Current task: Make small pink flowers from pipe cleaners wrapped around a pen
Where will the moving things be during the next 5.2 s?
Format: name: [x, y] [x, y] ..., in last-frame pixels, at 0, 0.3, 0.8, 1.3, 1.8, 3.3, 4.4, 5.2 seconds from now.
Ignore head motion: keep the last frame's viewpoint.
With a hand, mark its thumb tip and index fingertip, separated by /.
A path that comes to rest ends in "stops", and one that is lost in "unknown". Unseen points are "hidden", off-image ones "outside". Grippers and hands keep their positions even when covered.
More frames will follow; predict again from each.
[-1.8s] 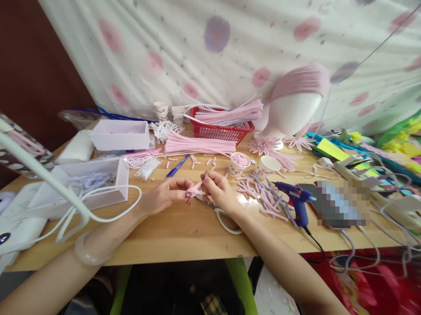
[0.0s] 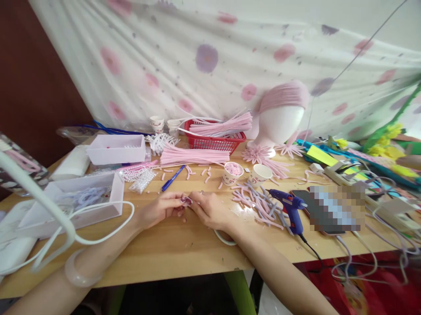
small pink pipe cleaner flower: [186, 200] [186, 199] [180, 204] [186, 197] [186, 197] [188, 188] stops
left hand: [187, 204]/[189, 205] [188, 201]/[186, 203] [184, 203]/[175, 208] [186, 199]/[185, 203] [190, 194]/[187, 202] [183, 192]/[185, 185] [181, 196]/[182, 189] [180, 195]/[186, 195]
right hand: [190, 202]/[191, 210] [190, 202]/[189, 206] [186, 208]/[185, 207] [189, 196]/[192, 207] [192, 202]/[192, 207] [192, 191]/[183, 191] [191, 196]/[184, 200] [191, 196]/[192, 207]

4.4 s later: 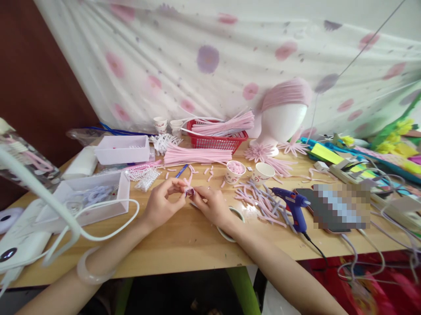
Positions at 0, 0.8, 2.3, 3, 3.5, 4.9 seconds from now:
left hand: [184, 194]/[185, 187] [183, 193]/[189, 193] [184, 190]/[184, 201] [188, 191]/[181, 195] [186, 190]/[185, 203] [191, 198]/[190, 205]
right hand: [194, 194]/[187, 198] [194, 194]/[195, 205] [187, 199]/[183, 199] [194, 195]/[192, 200] [195, 194]/[194, 200] [192, 190]/[189, 197]

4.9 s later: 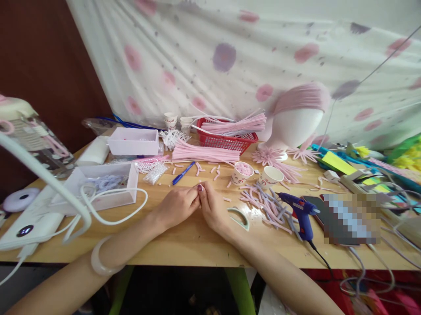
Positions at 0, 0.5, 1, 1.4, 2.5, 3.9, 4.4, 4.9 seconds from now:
left hand: [197, 195]/[197, 202] [197, 193]/[193, 206] [198, 187]/[196, 199] [197, 182]/[198, 193] [200, 190]/[194, 194] [199, 196]/[195, 198] [201, 200]/[198, 202] [196, 193]/[200, 194]
right hand: [200, 187]/[196, 193] [202, 184]/[203, 193] [203, 186]/[204, 192] [204, 186]/[202, 187] [199, 191]/[198, 183] [199, 197]/[196, 189] [197, 191]/[201, 192] [204, 183]/[209, 188]

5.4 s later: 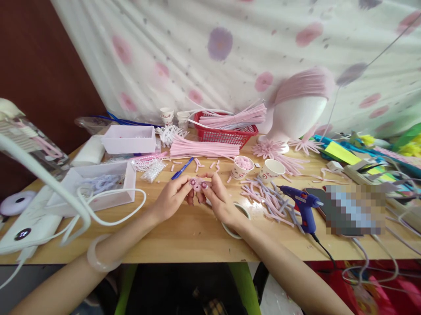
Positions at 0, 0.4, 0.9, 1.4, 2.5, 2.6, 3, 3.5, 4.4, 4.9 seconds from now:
small pink pipe cleaner flower: [197, 184] [195, 183] [196, 186] [196, 188] [196, 187] [196, 188] [196, 187] [198, 191] stops
left hand: [195, 182]/[197, 191] [194, 181]/[193, 191] [202, 188]/[194, 194] [199, 191]/[194, 197] [194, 189]/[192, 198] [193, 189]/[192, 198] [198, 186]/[195, 193] [197, 188]/[197, 195] [197, 191]/[197, 196] [203, 194]/[197, 199]
right hand: [201, 184]/[199, 181] [197, 189]/[199, 180] [202, 192]/[200, 193] [202, 188]/[208, 182] [198, 190]/[199, 192] [196, 190]/[201, 196] [197, 182]/[200, 192] [197, 182]/[198, 198] [199, 181]/[202, 196] [198, 182]/[204, 196]

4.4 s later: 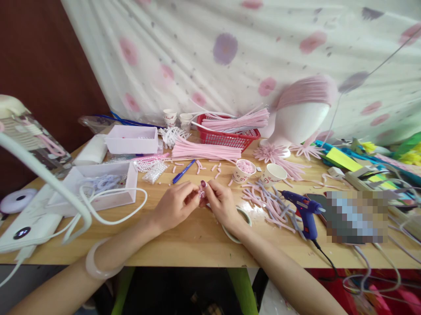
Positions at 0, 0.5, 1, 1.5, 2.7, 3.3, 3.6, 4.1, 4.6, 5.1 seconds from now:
left hand: [199, 193]/[199, 199] [205, 197]/[199, 201] [205, 194]/[202, 200] [201, 187]/[197, 197] [196, 195]/[201, 191] [197, 191]/[197, 186] [200, 188]/[199, 186] [203, 190]/[200, 193] [201, 189]/[200, 191] [200, 187]/[199, 186]
right hand: [202, 184]/[204, 199] [201, 185]/[206, 199] [206, 180]/[204, 198] [204, 183]/[203, 199] [202, 189]/[204, 198] [204, 195]/[204, 205] [201, 190]/[199, 202] [199, 197]/[207, 207] [197, 196]/[203, 207] [205, 180]/[207, 195]

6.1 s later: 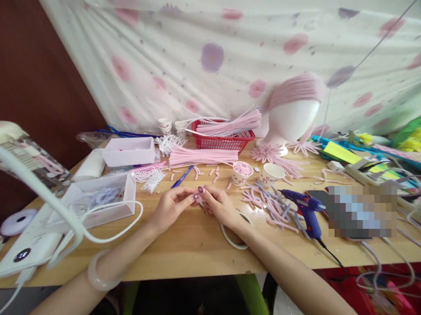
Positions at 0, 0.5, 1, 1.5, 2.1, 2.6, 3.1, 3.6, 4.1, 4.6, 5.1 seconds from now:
small pink pipe cleaner flower: [199, 196] [196, 189] [196, 196] [186, 208] [193, 200] [192, 200] [192, 207] [192, 199] [193, 201] [194, 205] [194, 194]
left hand: [199, 197]/[199, 196] [191, 192]/[192, 188] [202, 214]/[204, 184] [207, 208]/[216, 203] [193, 196]/[200, 197] [193, 201]/[191, 197] [194, 209]/[191, 206] [195, 201]/[194, 200] [196, 203]/[195, 199] [198, 211]/[195, 204] [195, 195]/[193, 192]
right hand: [200, 188]/[202, 204] [200, 194]/[198, 205] [198, 201]/[198, 212] [195, 215]/[188, 221] [198, 204]/[197, 214] [200, 202]/[197, 207] [196, 209]/[197, 213] [198, 202]/[194, 209] [195, 200]/[198, 204] [197, 207]/[199, 207] [198, 195]/[196, 197]

